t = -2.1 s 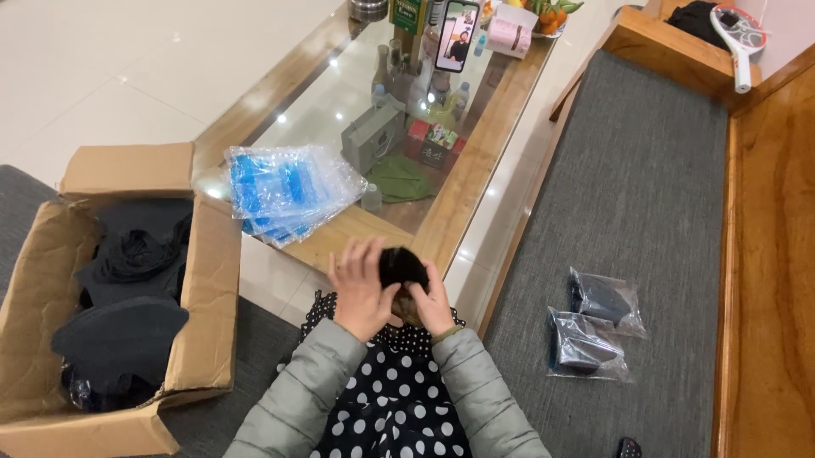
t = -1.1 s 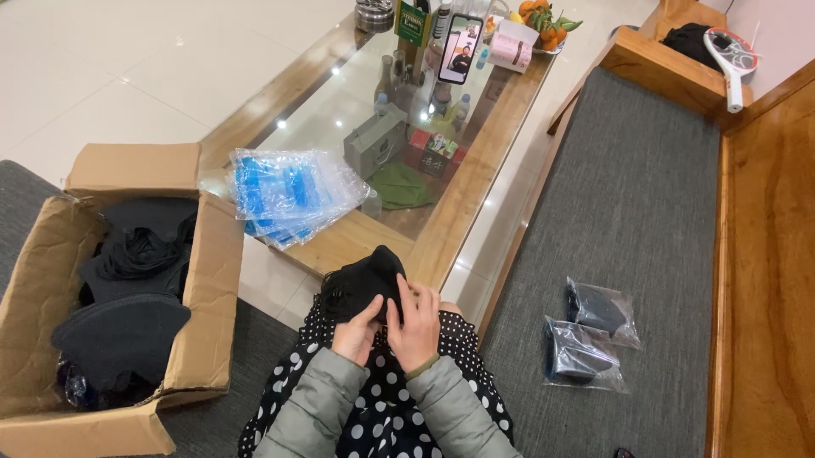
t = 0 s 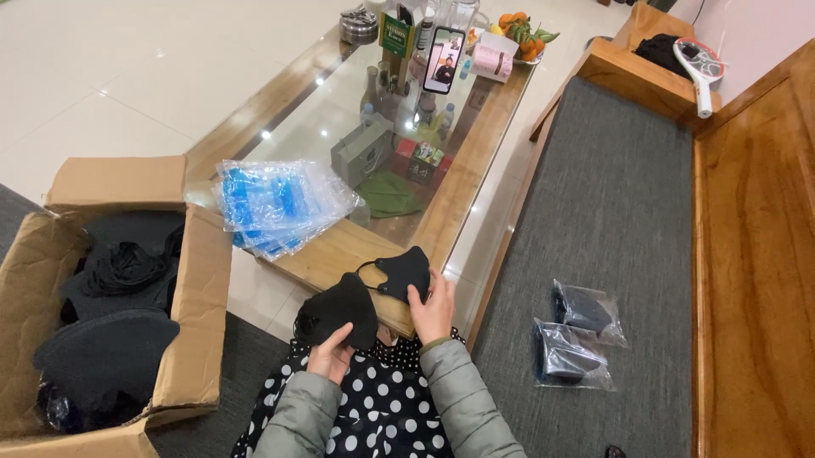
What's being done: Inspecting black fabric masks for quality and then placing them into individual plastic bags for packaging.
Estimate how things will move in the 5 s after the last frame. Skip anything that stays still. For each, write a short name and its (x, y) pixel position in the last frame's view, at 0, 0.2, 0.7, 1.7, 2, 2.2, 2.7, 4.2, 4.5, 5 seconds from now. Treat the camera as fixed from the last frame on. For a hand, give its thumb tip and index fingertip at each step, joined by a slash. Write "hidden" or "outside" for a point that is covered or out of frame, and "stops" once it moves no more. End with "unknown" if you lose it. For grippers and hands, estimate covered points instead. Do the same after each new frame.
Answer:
black fabric mask: hidden hidden hidden (349, 298) (355, 297) (403, 267) stops
right hand: (412, 287)/(428, 270) (409, 288)/(421, 272) (403, 290)/(411, 272) (366, 321)/(363, 313) (386, 301)/(387, 297) (416, 285)/(418, 285) (419, 286)/(430, 276) (385, 292)/(381, 279) (359, 293)/(356, 279) (362, 317)/(367, 302)

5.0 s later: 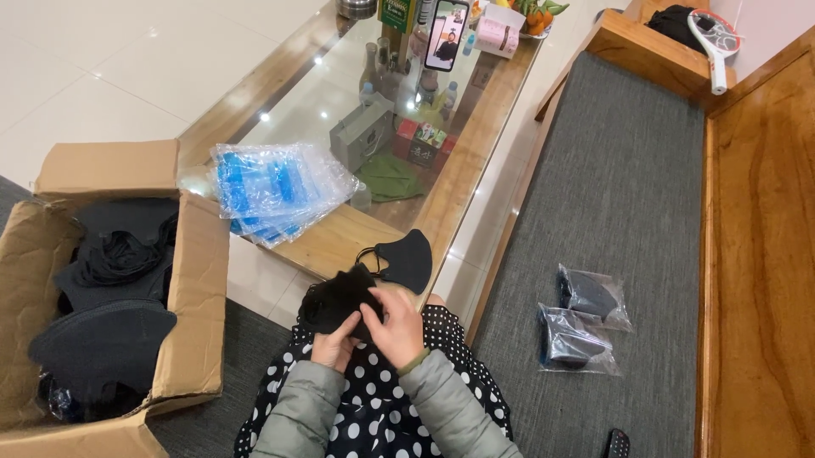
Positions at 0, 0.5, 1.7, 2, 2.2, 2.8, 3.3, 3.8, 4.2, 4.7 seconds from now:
black fabric mask: hidden (350, 283) (400, 257) (400, 256) (400, 256) (404, 255) (404, 255) (404, 255) hidden hidden
black fabric mask: hidden hidden hidden hidden hidden hidden hidden (346, 292) (397, 252) (402, 258)
right hand: (364, 306)/(368, 291) (393, 290)/(389, 282) (419, 274)/(426, 255) (418, 272)/(421, 258) (418, 272)/(421, 257) (375, 279)/(371, 263) (362, 289)/(363, 282) (372, 307)/(366, 301) (409, 275)/(412, 272) (423, 273)/(431, 257)

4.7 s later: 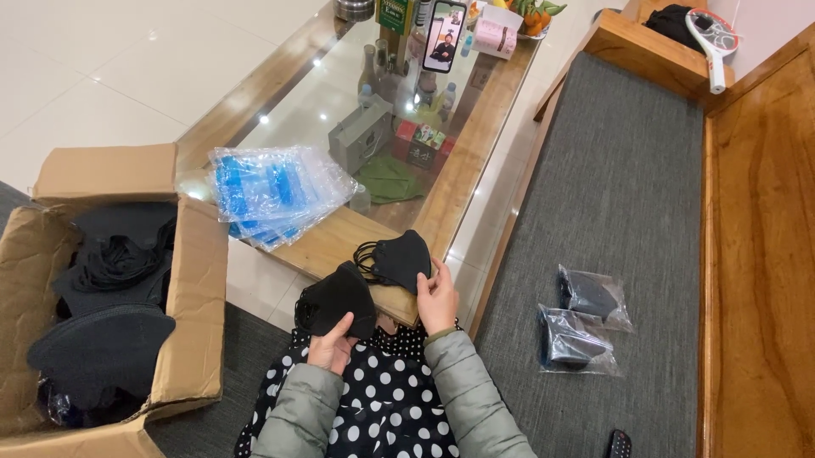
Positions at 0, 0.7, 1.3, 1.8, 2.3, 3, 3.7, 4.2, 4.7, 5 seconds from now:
black fabric mask: hidden hidden hidden hidden (345, 294) (400, 257) stops
left hand: (350, 318)/(338, 294) (352, 318)/(342, 296) (361, 318)/(346, 297) (369, 322)/(354, 301) (358, 314)/(345, 297) (352, 312)/(339, 293) (354, 314)/(342, 295) (355, 317)/(342, 295) (367, 323)/(361, 304) (369, 327)/(362, 306)
right hand: (422, 275)/(431, 258) (420, 275)/(422, 259) (397, 277)/(395, 261) (368, 285)/(368, 278) (372, 309)/(364, 304) (421, 273)/(432, 260) (418, 275)/(423, 259) (418, 274)/(422, 256) (379, 279)/(375, 262) (365, 288)/(362, 273)

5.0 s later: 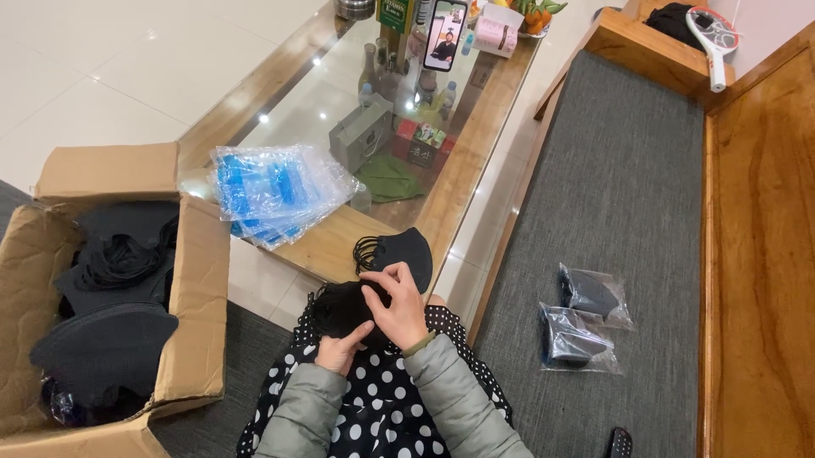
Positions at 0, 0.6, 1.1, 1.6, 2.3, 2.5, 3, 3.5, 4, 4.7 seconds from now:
black fabric mask: hidden hidden (387, 265) (404, 257) (401, 257) (401, 258) (403, 254) (403, 254) hidden hidden
black fabric mask: hidden hidden hidden hidden hidden hidden hidden (350, 292) (402, 252) (404, 257)
left hand: (370, 326)/(363, 306) (361, 319)/(355, 300) (352, 317)/(340, 294) (352, 318)/(340, 293) (354, 314)/(346, 298) (357, 316)/(352, 301) (367, 321)/(359, 301) (358, 320)/(353, 305) (352, 319)/(340, 295) (355, 317)/(341, 292)
right hand: (366, 287)/(363, 272) (370, 306)/(371, 295) (404, 283)/(405, 274) (422, 274)/(430, 257) (419, 275)/(423, 257) (416, 273)/(418, 257) (361, 286)/(361, 277) (371, 314)/(367, 309) (415, 268)/(422, 260) (420, 272)/(428, 254)

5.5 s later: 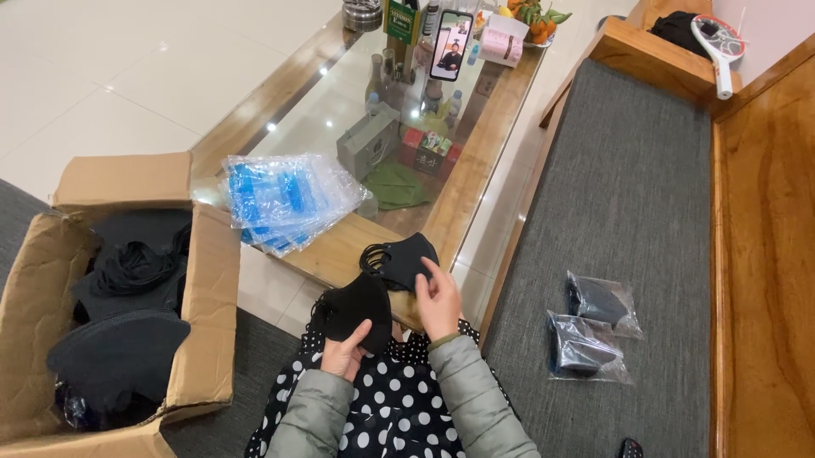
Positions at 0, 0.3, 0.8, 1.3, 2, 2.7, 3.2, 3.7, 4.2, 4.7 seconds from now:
black fabric mask: hidden hidden hidden (370, 287) (413, 259) (413, 260) (414, 260) (414, 260) (414, 260) hidden
black fabric mask: hidden hidden hidden hidden hidden hidden hidden hidden (362, 299) (403, 254)
right hand: (418, 276)/(418, 259) (375, 287)/(372, 272) (376, 314)/(378, 305) (407, 291)/(403, 281) (427, 276)/(437, 256) (422, 277)/(431, 257) (412, 276)/(419, 255) (376, 291)/(376, 285) (378, 326)/(378, 316) (416, 276)/(422, 267)

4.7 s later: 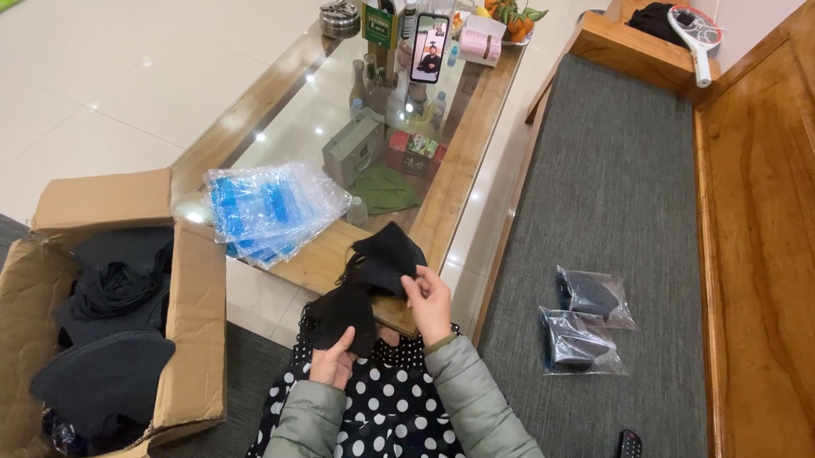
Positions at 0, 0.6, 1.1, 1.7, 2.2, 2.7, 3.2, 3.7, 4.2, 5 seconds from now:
black fabric mask: hidden hidden hidden hidden hidden (344, 305) (393, 259) stops
left hand: (351, 331)/(338, 307) (352, 328)/(337, 305) (350, 327)/(338, 305) (353, 331)/(344, 310) (364, 334)/(354, 311) (353, 328)/(345, 308) stops
right hand: (404, 278)/(410, 269) (413, 280)/(416, 265) (412, 279)/(414, 263) (415, 278)/(415, 263) (359, 302)/(362, 294) (368, 326)/(363, 320) (410, 277)/(419, 265) stops

